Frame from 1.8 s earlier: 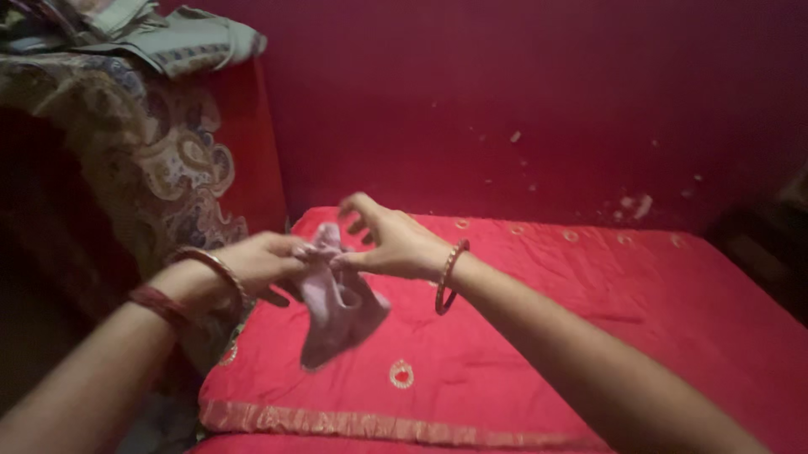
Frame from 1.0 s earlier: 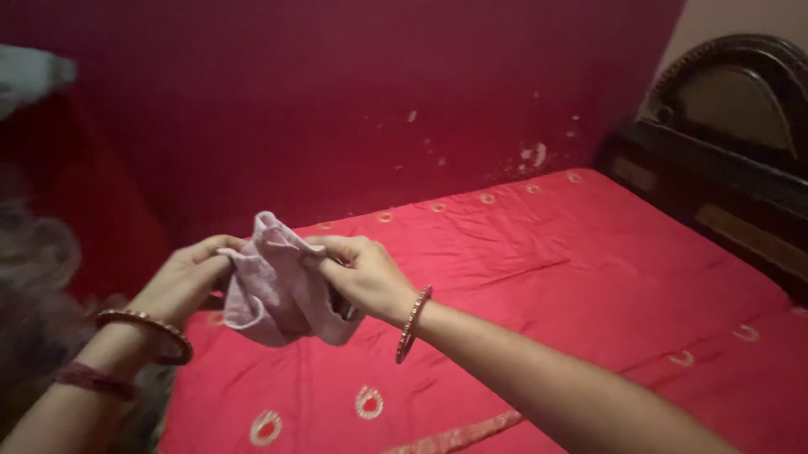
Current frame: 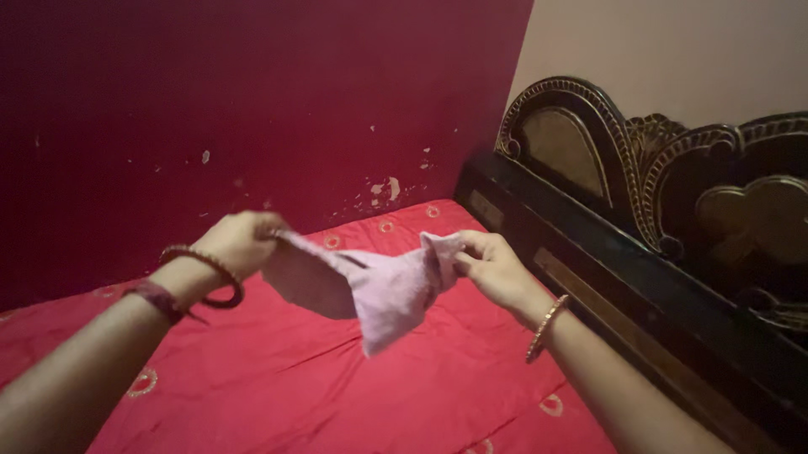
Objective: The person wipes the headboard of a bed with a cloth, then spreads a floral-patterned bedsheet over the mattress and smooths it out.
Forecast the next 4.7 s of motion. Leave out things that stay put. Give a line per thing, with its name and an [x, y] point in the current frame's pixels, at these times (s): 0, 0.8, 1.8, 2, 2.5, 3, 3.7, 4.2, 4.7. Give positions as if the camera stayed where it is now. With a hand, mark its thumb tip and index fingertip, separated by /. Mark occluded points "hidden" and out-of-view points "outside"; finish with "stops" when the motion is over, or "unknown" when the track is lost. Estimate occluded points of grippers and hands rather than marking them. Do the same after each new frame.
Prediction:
light pink cleaning cloth: [372, 284] [353, 245] [561, 166] [604, 134] [620, 126] [609, 126] [616, 115] [602, 137] [607, 122]
left hand: [273, 240]/[290, 239] [401, 160]/[409, 157] [501, 165]/[494, 159] [607, 163]/[606, 162] [578, 136]/[571, 119] [548, 131]/[547, 118] [588, 101]/[575, 73] [586, 115]/[571, 99] [571, 114]/[561, 99]
right hand: [446, 252]/[433, 250] [398, 269]/[395, 264] [612, 148]/[603, 125] [585, 182]/[612, 108] [604, 162]/[628, 96] [599, 154]/[616, 101] [613, 120]/[627, 86] [610, 127]/[614, 104] [608, 127]/[616, 83]

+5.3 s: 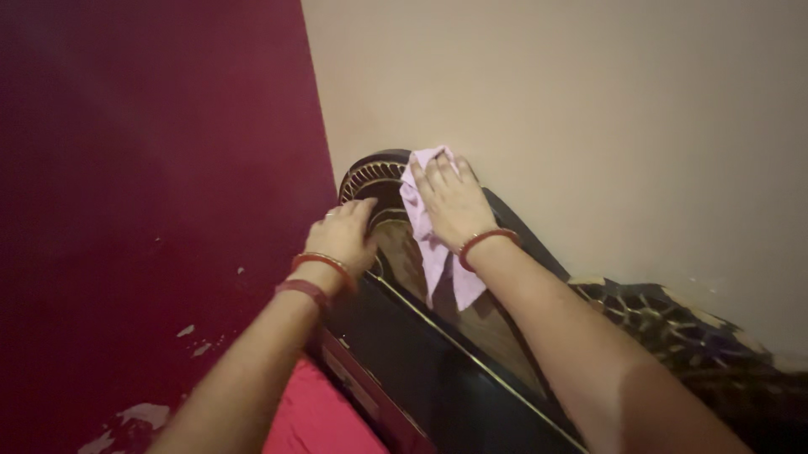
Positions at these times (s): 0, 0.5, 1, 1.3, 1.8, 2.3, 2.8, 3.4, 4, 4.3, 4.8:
light pink cleaning cloth: [427, 224] [384, 174] [361, 200] [375, 237] [377, 216] [446, 292] [369, 219] [383, 289] [372, 299] [358, 273] [347, 265]
left hand: [374, 237]/[371, 200] [351, 229]/[342, 192] [339, 274]/[330, 239] [328, 290]/[324, 265] [326, 307]/[317, 280] [341, 316]/[333, 290] [338, 332]/[328, 302] [336, 346]/[329, 321] [355, 329]/[348, 306] [355, 307]/[336, 279] [347, 288]/[329, 270]
right hand: [430, 231]/[420, 161] [377, 166]/[365, 112] [360, 179]/[345, 151] [371, 233]/[366, 216] [380, 205]/[379, 176] [446, 308]/[454, 259] [368, 214]/[367, 177] [372, 273]/[371, 260] [357, 302]/[374, 265] [342, 282]/[360, 243] [332, 262]/[322, 243]

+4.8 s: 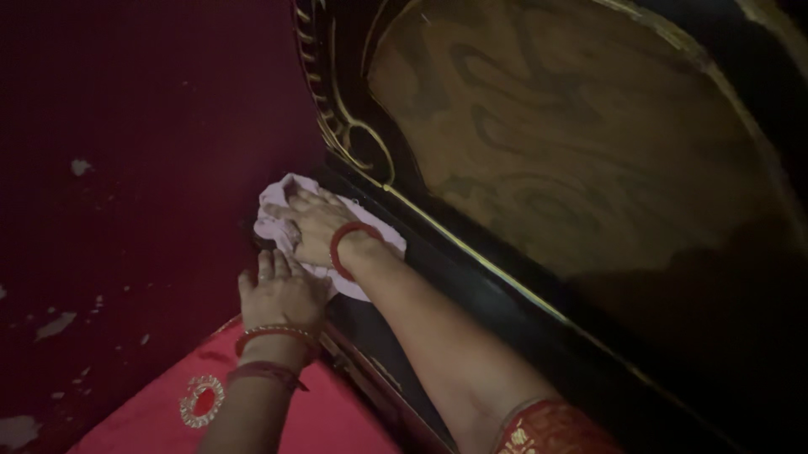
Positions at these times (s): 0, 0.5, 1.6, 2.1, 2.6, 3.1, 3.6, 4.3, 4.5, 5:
light pink cleaning cloth: [316, 233] [342, 311] [344, 238] [337, 213] [351, 261] [448, 371] outside [404, 306] [366, 269] [360, 272]
left hand: [322, 277]/[285, 248] [324, 382]/[314, 365] [313, 282]/[295, 250] [321, 272]/[288, 231] [317, 353]/[304, 295] outside/[320, 387] outside [348, 372]/[335, 319] [325, 368]/[310, 298] [329, 345]/[310, 291]
right hand: [287, 232]/[263, 201] [324, 313]/[288, 273] [298, 246]/[335, 189] [290, 223]/[297, 178] [296, 279]/[314, 217] [378, 373]/[409, 293] outside/[583, 422] [340, 313]/[365, 248] [307, 277]/[332, 217] [303, 281]/[317, 233]

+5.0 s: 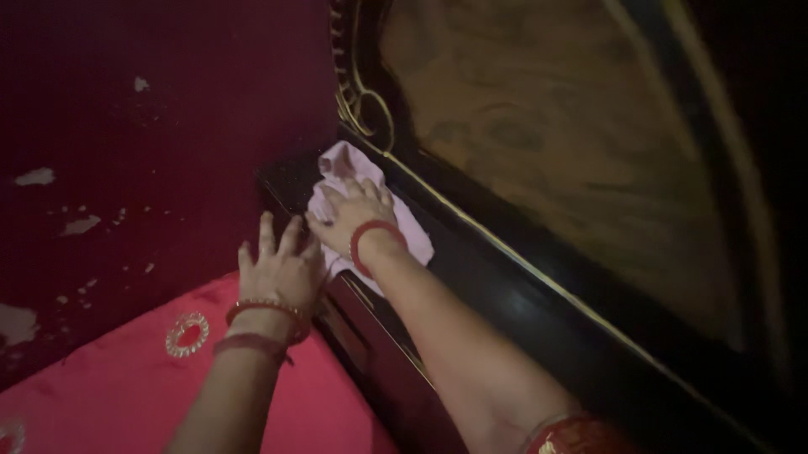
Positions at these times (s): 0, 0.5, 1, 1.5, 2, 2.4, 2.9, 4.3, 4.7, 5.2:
light pink cleaning cloth: [359, 214] [465, 329] outside outside outside [476, 371] outside outside outside outside
left hand: [326, 269]/[315, 224] [415, 411]/[392, 347] outside/[461, 409] outside/[418, 397] [341, 451]/[337, 383] outside/[332, 391] outside/[289, 411] outside unknown
right hand: [309, 218]/[326, 183] [402, 321]/[428, 263] [592, 404]/[578, 370] [575, 389]/[560, 362] [429, 401]/[436, 325] [431, 386]/[437, 317] [571, 440]/[569, 368] outside outside outside

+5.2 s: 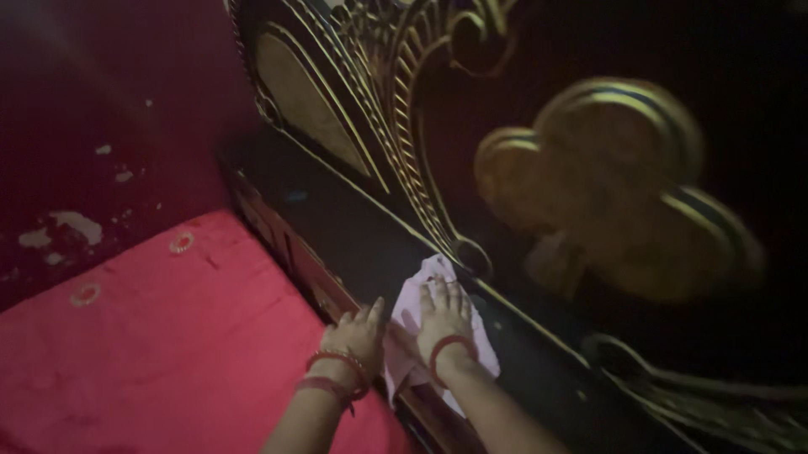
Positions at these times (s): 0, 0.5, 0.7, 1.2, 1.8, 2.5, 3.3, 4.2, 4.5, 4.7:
light pink cleaning cloth: [432, 325] [369, 242] [368, 248] [441, 302] [523, 137] [446, 215] [562, 79] [694, 273] [591, 326] [484, 408]
left hand: [381, 349]/[377, 302] [364, 287]/[357, 249] [365, 287]/[359, 254] [419, 366]/[420, 303] [401, 321]/[399, 248] [390, 295]/[387, 241] [463, 301]/[455, 222] [605, 397]/[576, 352] [505, 394]/[493, 355] [484, 388]/[466, 351]
right hand: [398, 315]/[426, 276] [360, 249]/[354, 223] [358, 252]/[350, 226] [426, 317]/[416, 276] [506, 156]/[487, 110] [431, 220]/[419, 194] [547, 96]/[545, 42] [693, 320]/[675, 264] [573, 367]/[567, 346] [472, 445]/[472, 401]

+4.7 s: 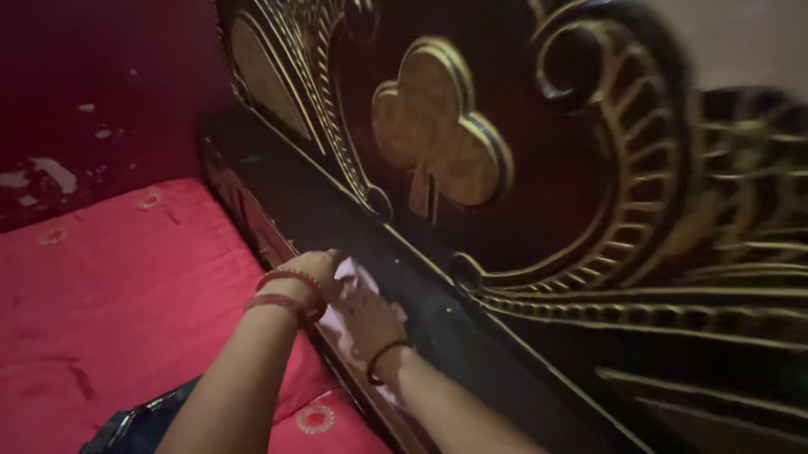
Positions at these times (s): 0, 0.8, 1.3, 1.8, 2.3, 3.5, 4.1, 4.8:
light pink cleaning cloth: [356, 309] [360, 271] [434, 338] [409, 318] [397, 303] [458, 365] [454, 348] [460, 358]
left hand: [345, 281]/[339, 259] [296, 333]/[304, 303] [311, 349]/[323, 316] [286, 304]/[299, 285] [333, 318]/[355, 291] [392, 398]/[375, 342] [377, 388]/[380, 332] [359, 429]/[378, 362]
right hand: [333, 323]/[342, 297] [332, 279]/[357, 244] [400, 341]/[430, 303] [377, 319]/[406, 282] [368, 310]/[396, 278] [426, 373]/[444, 328] [422, 354]/[445, 318] [431, 363]/[455, 320]

